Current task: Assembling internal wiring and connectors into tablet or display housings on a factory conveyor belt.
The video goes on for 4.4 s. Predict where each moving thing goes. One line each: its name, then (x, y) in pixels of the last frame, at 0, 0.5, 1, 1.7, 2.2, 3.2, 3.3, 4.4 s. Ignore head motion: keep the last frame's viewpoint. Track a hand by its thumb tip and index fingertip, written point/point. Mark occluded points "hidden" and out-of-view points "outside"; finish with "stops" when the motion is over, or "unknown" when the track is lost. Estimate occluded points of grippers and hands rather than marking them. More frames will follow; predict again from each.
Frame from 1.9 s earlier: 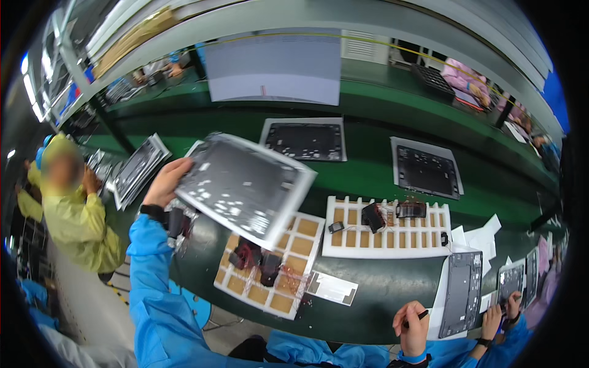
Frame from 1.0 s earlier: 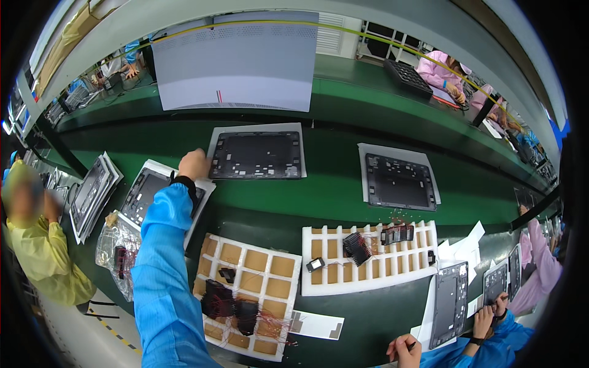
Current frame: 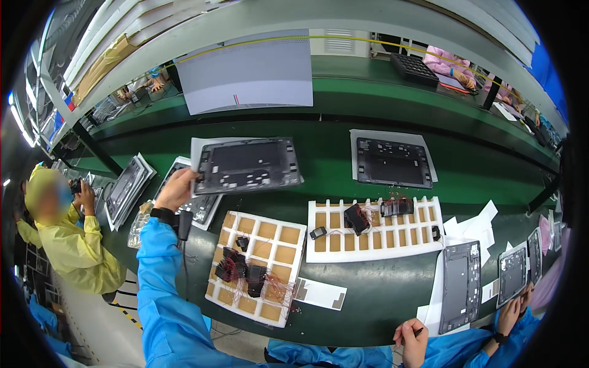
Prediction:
dark tablet housing on white foam sheet: (247, 166) (186, 196) (186, 196) (192, 195) stops
dark tablet housing on white foam sheet: (393, 162) (393, 162) (393, 162) (393, 162) (394, 160) (380, 307) (384, 309) (372, 319)
thin black pry tool: (417, 332) (401, 334) (395, 334) (403, 343) (422, 343) (422, 324) (423, 324) (397, 325)
left hand: (195, 173)/(201, 172) (147, 193)/(150, 193) (152, 189)/(152, 190) (320, 164)/(310, 166) (338, 151)/(337, 156) (323, 353)/(311, 356) (317, 351)/(304, 354) (325, 292)/(321, 280)
right hand: (403, 324)/(399, 331) (392, 324)/(387, 332) (386, 323)/(381, 331) (394, 332)/(387, 338) (408, 335)/(404, 342) (404, 316)/(403, 300) (405, 319)/(405, 304) (397, 317)/(411, 305)

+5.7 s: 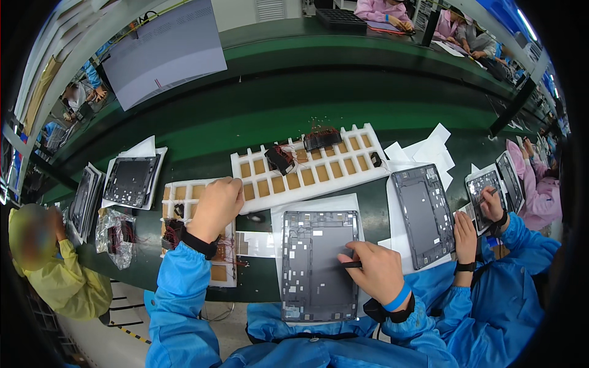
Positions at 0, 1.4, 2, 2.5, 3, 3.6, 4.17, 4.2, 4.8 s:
thin black pry tool: (352, 265) hidden (312, 231) (308, 241) (315, 248) (321, 229) (324, 207) (326, 207) (342, 231)
small black speaker module: hidden hidden hidden hidden hidden (180, 209) (167, 198) (168, 197) (336, 232)
left hand: (238, 194)/(237, 190) (312, 285)/(308, 276) (294, 259)/(292, 234) (293, 262)/(290, 234) (284, 265)/(280, 241) (183, 213)/(178, 205) (175, 206)/(169, 202) (177, 203)/(171, 199) (322, 244)/(318, 238)
right hand: (343, 259)/(353, 250) (331, 281)/(326, 269) (321, 224)/(316, 220) (320, 229)/(318, 223) (322, 238)/(318, 220) (323, 219)/(317, 212) (318, 216)/(322, 205) (320, 215)/(323, 205) (343, 232)/(345, 231)

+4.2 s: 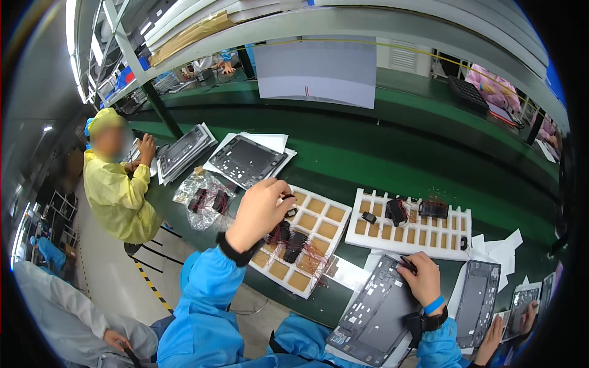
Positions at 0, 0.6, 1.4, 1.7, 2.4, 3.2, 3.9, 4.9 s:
dark tablet housing on white foam sheet: (379, 311) (379, 311) (379, 311) (379, 311) (379, 311) (379, 311) (376, 314) (281, 186)
thin black pry tool: (408, 265) (414, 290) (421, 334) (408, 327) (406, 289) (410, 292) (394, 365) (423, 342)
small black speaker module: (288, 197) (413, 288) (414, 308) (398, 311) (410, 275) hidden hidden hidden
left hand: (294, 206)/(289, 199) (400, 293)/(397, 288) (406, 309)/(412, 300) (393, 314)/(401, 306) (387, 285)/(399, 275) (384, 286)/(409, 275) (391, 273)/(396, 264) (238, 152)/(240, 157)
right hand: (400, 270)/(407, 263) (417, 290)/(419, 290) (426, 315)/(430, 308) (405, 321)/(409, 311) (417, 288)/(417, 282) (418, 296)/(424, 280) (378, 359)/(379, 356) (425, 330)/(410, 337)

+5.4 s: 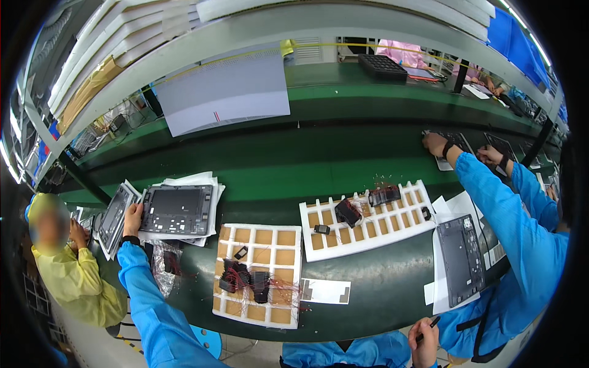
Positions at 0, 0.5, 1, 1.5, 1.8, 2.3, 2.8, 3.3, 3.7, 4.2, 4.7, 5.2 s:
thin black pry tool: (428, 329) (398, 327) (362, 322) (391, 331) (408, 335) (351, 360) (346, 355) outside (365, 338) (358, 347) (350, 355) (419, 321)
left hand: (143, 203)/(145, 209) (212, 196)/(216, 192) (383, 242)/(387, 238) (422, 285)/(433, 276) outside/(432, 361) outside outside outside (424, 354)/(426, 357) (351, 301)/(353, 292) (379, 276)/(388, 277) (315, 235)/(315, 222)
right hand: (423, 320)/(416, 333) (344, 330)/(343, 324) (333, 323)/(334, 305) (347, 339)/(349, 319) (395, 330)/(389, 328) (339, 367)/outside (336, 362)/outside outside (354, 354)/(342, 363) outside/(323, 349) (322, 365)/(323, 338) (402, 314)/(397, 317)

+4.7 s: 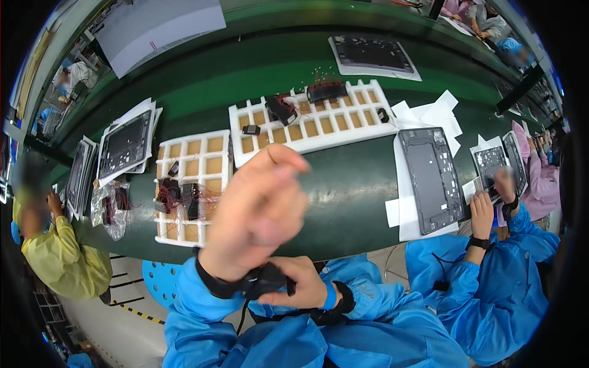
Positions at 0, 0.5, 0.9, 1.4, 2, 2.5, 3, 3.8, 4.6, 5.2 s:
dark tablet housing on white foam sheet: (373, 53) (373, 53) (373, 53) (373, 53) (356, 39) (306, 152) (332, 230) (321, 227) stops
thin black pry tool: (291, 287) (379, 248) (400, 240) (364, 248) (367, 240) (374, 227) (381, 214) (379, 213) (339, 201) (309, 191)
small black speaker module: (251, 130) (251, 130) (245, 118) hidden hidden hidden (241, 125) (244, 122) (321, 238) (298, 183)
left hand: (281, 166)/(296, 167) (244, 141)/(244, 126) (246, 127)/(242, 115) (313, 67)/(304, 71) (314, 37)/(316, 40) (253, 231)/(247, 237) (250, 268)/(244, 274) (244, 132)/(236, 126) (296, 223)/(295, 224) (295, 230)/(289, 198)
right hand: (259, 299)/(255, 263) (355, 235)/(350, 239) (381, 226)/(374, 232) (359, 233)/(363, 231) (365, 233)/(366, 229) (358, 230)/(353, 199) (363, 219)/(358, 212) (371, 213)/(376, 200) (353, 242)/(350, 227) (318, 189)/(316, 183)

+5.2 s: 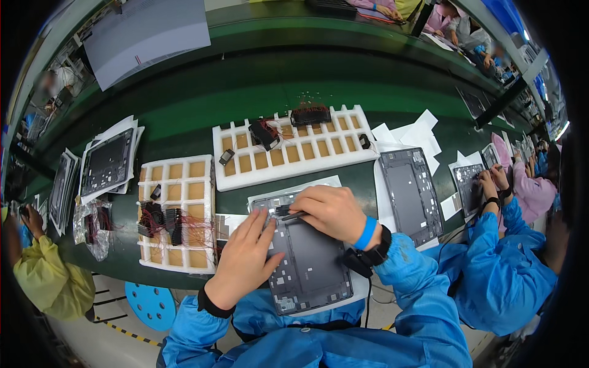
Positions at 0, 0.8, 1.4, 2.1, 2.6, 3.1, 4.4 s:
thin black pry tool: (293, 216) (284, 221) (294, 221) (327, 272) (327, 209) (312, 218) hidden
small black speaker module: (156, 192) (156, 192) (159, 192) (280, 240) (315, 198) (304, 194) hidden
left hand: (280, 253)/(273, 223) (276, 244)/(269, 227) (155, 193)/(149, 193) (263, 244)/(270, 231) (296, 227)/(295, 202) (291, 233)/(294, 205) (277, 202)/(278, 193)
right hand: (302, 214)/(300, 208) (296, 225)/(285, 204) (305, 221)/(290, 200) (319, 253)/(304, 233) (325, 202)/(328, 196) (320, 199)/(313, 191) (371, 278)/(379, 275)

